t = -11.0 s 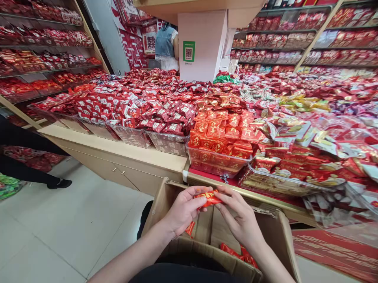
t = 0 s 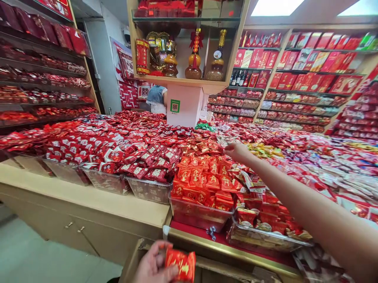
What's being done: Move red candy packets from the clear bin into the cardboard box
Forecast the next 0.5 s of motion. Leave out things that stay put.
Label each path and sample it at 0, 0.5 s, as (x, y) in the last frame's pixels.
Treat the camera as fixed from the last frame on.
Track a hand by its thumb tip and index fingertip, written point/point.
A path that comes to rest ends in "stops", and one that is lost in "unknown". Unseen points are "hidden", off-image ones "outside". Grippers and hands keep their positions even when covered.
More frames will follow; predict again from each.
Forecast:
right hand: (223, 153)/(224, 153) (204, 233)/(200, 230)

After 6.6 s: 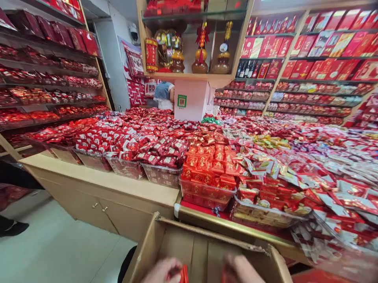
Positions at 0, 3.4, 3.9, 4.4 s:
right hand: (219, 246)/(221, 254) (222, 152)/(227, 146) (219, 144)/(224, 143) (241, 184)/(242, 185)

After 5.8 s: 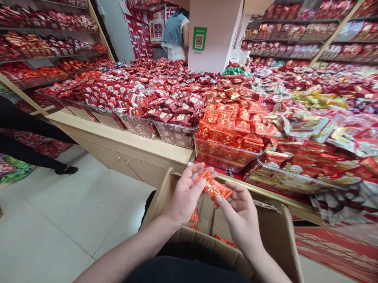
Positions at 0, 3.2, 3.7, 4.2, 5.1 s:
red candy packet with gold print: hidden hidden hidden (189, 218) (209, 194)
right hand: (221, 197)/(227, 185) (218, 134)/(214, 137) unknown

